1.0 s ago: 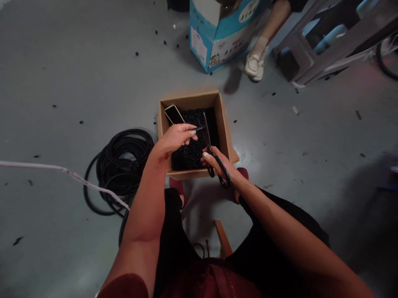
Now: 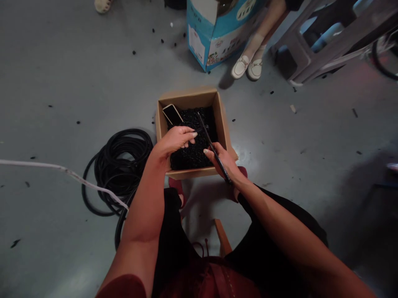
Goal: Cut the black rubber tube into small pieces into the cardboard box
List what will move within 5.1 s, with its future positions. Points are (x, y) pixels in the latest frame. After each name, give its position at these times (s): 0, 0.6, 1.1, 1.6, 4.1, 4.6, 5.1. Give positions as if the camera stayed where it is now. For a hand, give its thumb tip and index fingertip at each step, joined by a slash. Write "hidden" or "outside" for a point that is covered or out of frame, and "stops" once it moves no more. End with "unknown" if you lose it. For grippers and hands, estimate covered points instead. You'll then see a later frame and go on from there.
long black rubber tube: (198, 132) (195, 137) (191, 132) (188, 122) (194, 136) (194, 137) (188, 136)
left hand: (195, 135)/(198, 135) (192, 140)/(191, 147) (187, 136)/(190, 138) (187, 130)/(189, 125) (190, 140)/(193, 143) (189, 140)/(191, 145) (184, 139)/(185, 143)

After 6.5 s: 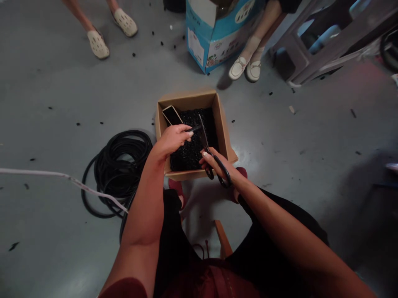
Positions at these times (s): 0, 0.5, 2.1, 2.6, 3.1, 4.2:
long black rubber tube: (195, 129) (197, 131) (197, 139) (198, 140) (193, 141) (193, 127)
left hand: (192, 134)/(195, 134) (194, 136)/(197, 136) (195, 139)/(192, 149) (193, 140)/(190, 148) (190, 140)/(188, 146) (193, 134)/(196, 127)
right hand: (203, 154)/(201, 156) (203, 152)/(203, 157) (202, 157)/(210, 162) unknown

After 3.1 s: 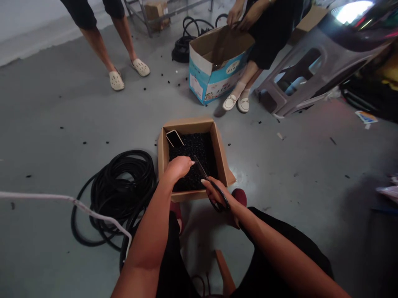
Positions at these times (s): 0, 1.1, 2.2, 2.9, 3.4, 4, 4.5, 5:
long black rubber tube: (195, 162) (196, 151) (200, 155) (199, 156) (199, 157) (191, 151) (188, 149) (193, 149)
left hand: (192, 161)/(190, 167) (196, 156)/(198, 150) (198, 156)/(197, 164) (196, 158)/(194, 166) (196, 158)/(193, 167) (189, 159)/(193, 155) (184, 154)/(188, 151) (191, 155)/(193, 151)

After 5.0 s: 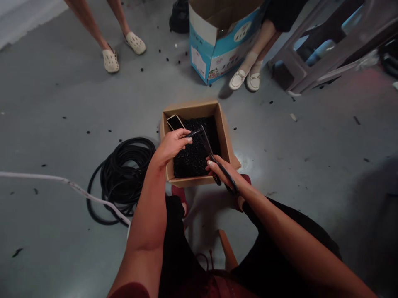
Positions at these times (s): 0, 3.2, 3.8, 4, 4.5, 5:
long black rubber tube: (193, 133) (189, 153) (195, 131) (196, 129) (200, 134) (201, 136)
left hand: (191, 141)/(193, 135) (184, 155)/(183, 160) (189, 138)/(193, 134) (191, 137)/(194, 133) (194, 141)/(198, 135) (196, 143)/(201, 138)

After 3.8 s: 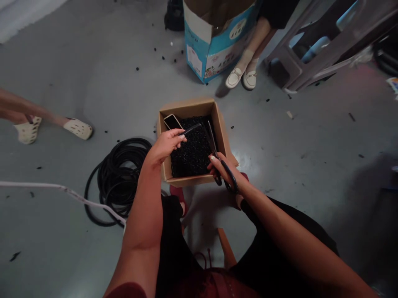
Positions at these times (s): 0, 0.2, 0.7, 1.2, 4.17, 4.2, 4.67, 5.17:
long black rubber tube: (190, 130) (191, 129) (195, 133) (196, 135) (184, 149) (185, 146) (190, 131) (195, 133)
left hand: (184, 137)/(188, 133) (185, 137)/(189, 132) (189, 140)/(193, 134) (191, 142)/(196, 137) (180, 152)/(180, 152) (180, 150)/(182, 149) (183, 138)/(187, 132) (189, 139)/(194, 134)

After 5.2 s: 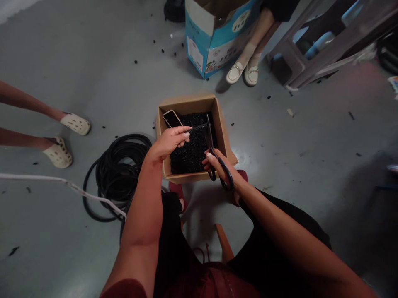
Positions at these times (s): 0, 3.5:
left hand: (189, 135)/(194, 130) (185, 133)/(187, 135)

